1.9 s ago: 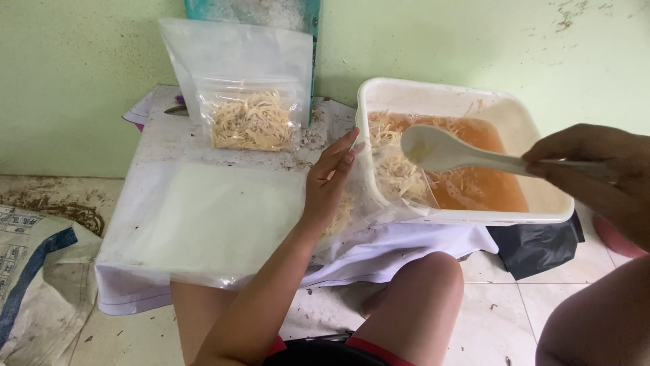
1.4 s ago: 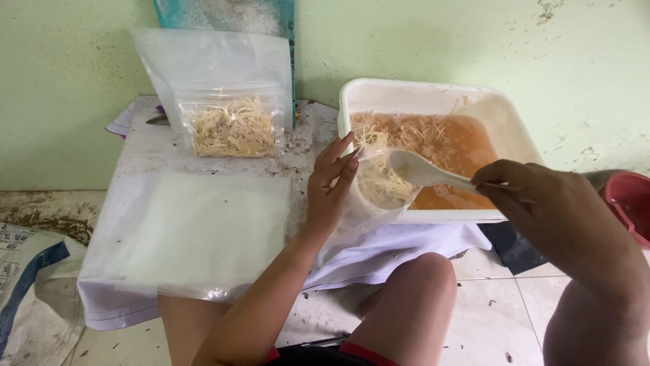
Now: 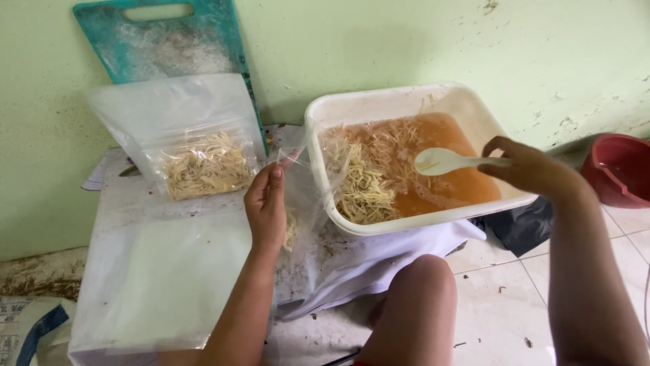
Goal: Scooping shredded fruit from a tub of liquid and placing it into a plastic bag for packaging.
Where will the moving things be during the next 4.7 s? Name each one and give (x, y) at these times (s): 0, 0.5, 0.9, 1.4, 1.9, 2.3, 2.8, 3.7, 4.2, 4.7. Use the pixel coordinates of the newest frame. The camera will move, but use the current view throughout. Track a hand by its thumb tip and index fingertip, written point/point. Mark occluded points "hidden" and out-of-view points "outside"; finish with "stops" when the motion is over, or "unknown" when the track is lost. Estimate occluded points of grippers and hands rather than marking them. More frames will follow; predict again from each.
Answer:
white plastic rice spoon: (454, 162) (504, 197) (450, 184) (433, 138) (437, 121) (411, 152) (418, 150) (418, 149) (396, 167) (395, 171)
clear zip bag with a little shredded fruit: (307, 203) (319, 196) (320, 198) (320, 204) stops
left hand: (280, 172)/(292, 161) (294, 180)/(304, 164) (291, 186)/(297, 165) (290, 186)/(300, 166) (288, 186)/(300, 164) (290, 186)/(300, 166) (289, 189)/(297, 170) (297, 185)/(304, 168) (293, 186)/(299, 169) (290, 185)/(296, 167)
right hand: (482, 165)/(486, 160) (515, 189)/(519, 186) (473, 186)/(471, 182) (442, 144)/(448, 139) (452, 138)/(461, 134) (433, 163)/(445, 156) (435, 163)/(447, 155) (433, 166)/(441, 155) (425, 180)/(425, 171) (419, 183)/(422, 173)

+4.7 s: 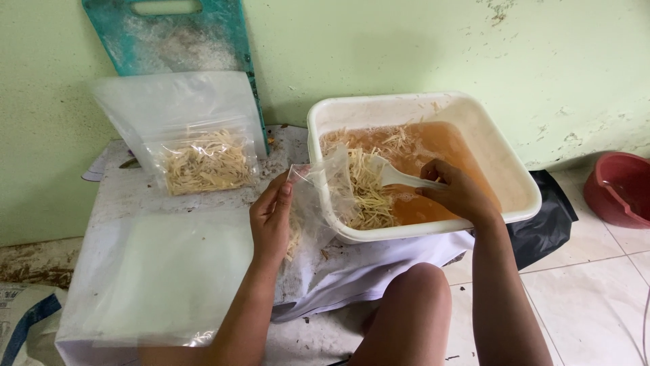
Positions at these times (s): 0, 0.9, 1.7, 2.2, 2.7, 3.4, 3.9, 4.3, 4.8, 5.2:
white plastic rice spoon: (396, 177) (428, 137) (398, 130) (353, 151) (294, 189) (285, 196) (281, 189) (356, 178) (465, 146) (467, 182)
clear zip bag with a little shredded fruit: (316, 205) (320, 207) (302, 202) (303, 205) (289, 209) (275, 211) (279, 213) (308, 207) (327, 201) (330, 199)
left hand: (289, 185)/(297, 167) (300, 193)/(306, 171) (273, 180)/(267, 163) (279, 186)/(279, 171) (262, 187)/(261, 173) (244, 190)/(241, 174) (248, 191)/(243, 174) (290, 192)/(292, 177) (312, 188)/(313, 173) (311, 186)/(313, 171)
right hand: (420, 190)/(424, 180) (461, 158)/(466, 144) (454, 134)/(452, 122) (392, 131)/(401, 126) (302, 180)/(299, 167) (304, 192)/(303, 190) (308, 175)/(303, 172) (388, 164)/(393, 167) (515, 135)/(517, 132) (502, 166)/(501, 171)

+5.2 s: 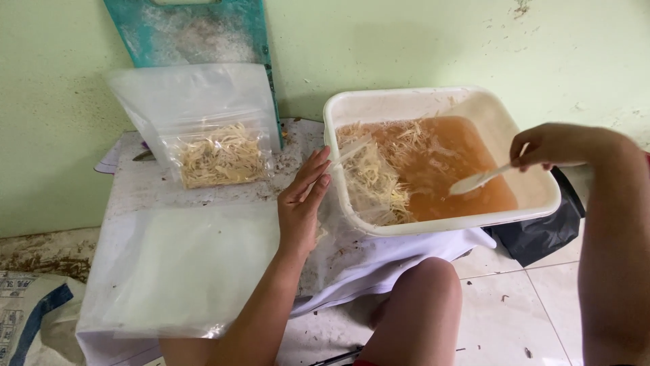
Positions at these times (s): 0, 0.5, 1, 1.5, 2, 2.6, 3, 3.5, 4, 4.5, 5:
white plastic rice spoon: (480, 179) (486, 111) (438, 122) (455, 121) (407, 138) (422, 128) (448, 172) (498, 204) (451, 149) (464, 118) (500, 170)
left hand: (328, 181)/(330, 166) (321, 181)/(322, 166) (319, 178)/(321, 160) (321, 177)/(323, 159) (318, 176)/(319, 158) (316, 177)/(318, 160) (316, 182)/(315, 165) (315, 184)/(315, 169) (317, 180)/(320, 162) (317, 180)/(320, 164) (315, 185)/(315, 170)
right hand: (518, 164)/(517, 169) (511, 119)/(503, 124) (447, 136)/(456, 138) (475, 134)/(478, 133) (431, 145)/(430, 148) (442, 139)/(442, 135) (484, 166)/(479, 165) (512, 189)/(512, 190) (462, 151)/(465, 149) (480, 130)/(480, 129) (539, 155)/(541, 166)

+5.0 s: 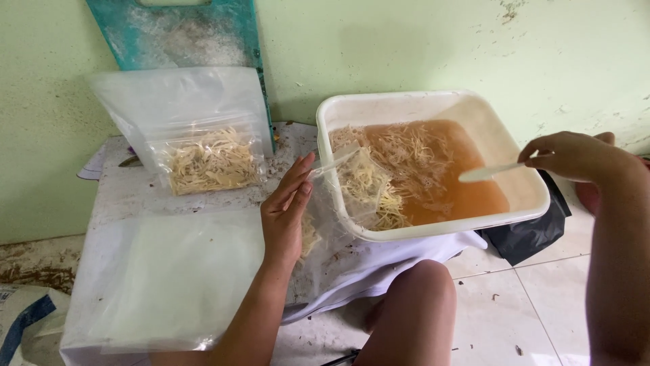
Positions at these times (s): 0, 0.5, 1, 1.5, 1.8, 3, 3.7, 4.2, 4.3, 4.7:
white plastic rice spoon: (492, 171) (454, 194) (433, 141) (463, 113) (471, 124) (405, 154) (503, 204) (454, 153) (455, 149) (460, 129)
right hand: (529, 156)/(530, 167) (481, 188)/(474, 191) (451, 142)/(448, 140) (482, 133)/(480, 127) (486, 145)/(486, 140) (438, 155)/(434, 153) (525, 196)/(521, 197) (470, 160)/(470, 155) (468, 155)/(467, 152) (478, 144)/(476, 140)

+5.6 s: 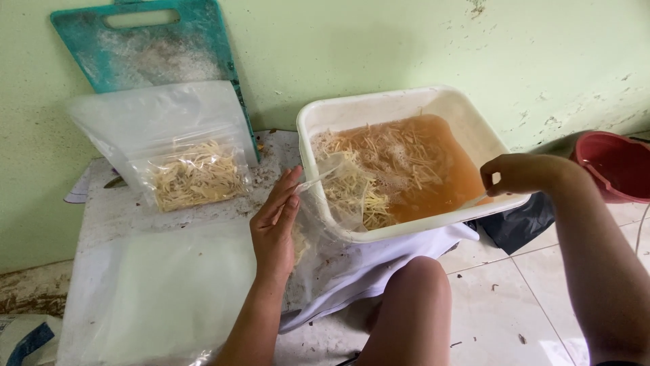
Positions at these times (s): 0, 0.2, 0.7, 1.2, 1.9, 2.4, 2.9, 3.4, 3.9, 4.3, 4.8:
white plastic rice spoon: (475, 200) (447, 188) (421, 140) (426, 122) (428, 131) (423, 142) (420, 143) (419, 142) (419, 139) (439, 122) (387, 172)
clear zip bag with a little shredded fruit: (322, 210) (320, 209) (321, 207) (321, 209) (322, 210) (320, 211) (309, 215) (303, 217) (311, 212) (308, 217) (305, 224)
left hand: (297, 202)/(294, 184) (295, 201)/(293, 183) (296, 196)/(298, 178) (296, 196)/(298, 179) (297, 196)/(301, 181) (295, 196)/(299, 180) (276, 199)/(277, 182) (268, 207)/(265, 186) (282, 199)/(280, 183) stops
right hand: (493, 192)/(493, 195) (471, 187)/(470, 184) (434, 147)/(433, 143) (444, 135)/(442, 132) (448, 151)/(449, 145) (448, 169)/(447, 160) (450, 172)/(446, 162) (442, 167)/(446, 162) (448, 160)/(454, 153) (500, 141)/(497, 127) (448, 185)/(443, 170)

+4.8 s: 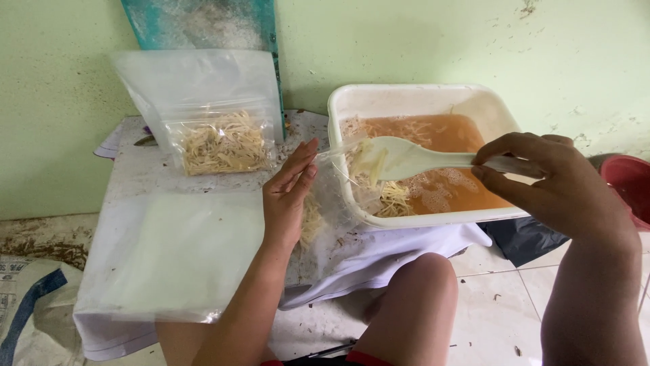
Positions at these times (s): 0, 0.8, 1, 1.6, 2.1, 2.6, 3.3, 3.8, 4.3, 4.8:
white plastic rice spoon: (421, 160) (337, 180) (328, 182) (387, 146) (506, 183) (475, 201) (447, 137) (451, 127) (459, 118) (471, 102)
clear zip bag with a little shredded fruit: (334, 199) (319, 198) (314, 199) (323, 197) (347, 188) stops
left hand: (315, 173)/(315, 158) (301, 171)/(302, 152) (296, 170)/(295, 152) (303, 175)/(303, 161) (332, 172)/(334, 155) (334, 173)/(338, 160) (335, 168)/(340, 152) (334, 169)/(339, 153) (326, 170)/(331, 154) (327, 171)/(332, 155)
right hand: (483, 179)/(480, 164) (360, 183)/(360, 187) (351, 186)/(355, 187) (447, 133)/(440, 129) (551, 165)/(554, 167) (504, 185)/(503, 188) (460, 140)/(464, 140) (471, 134)/(470, 136) (476, 130)/(478, 128) (486, 122)/(489, 116)

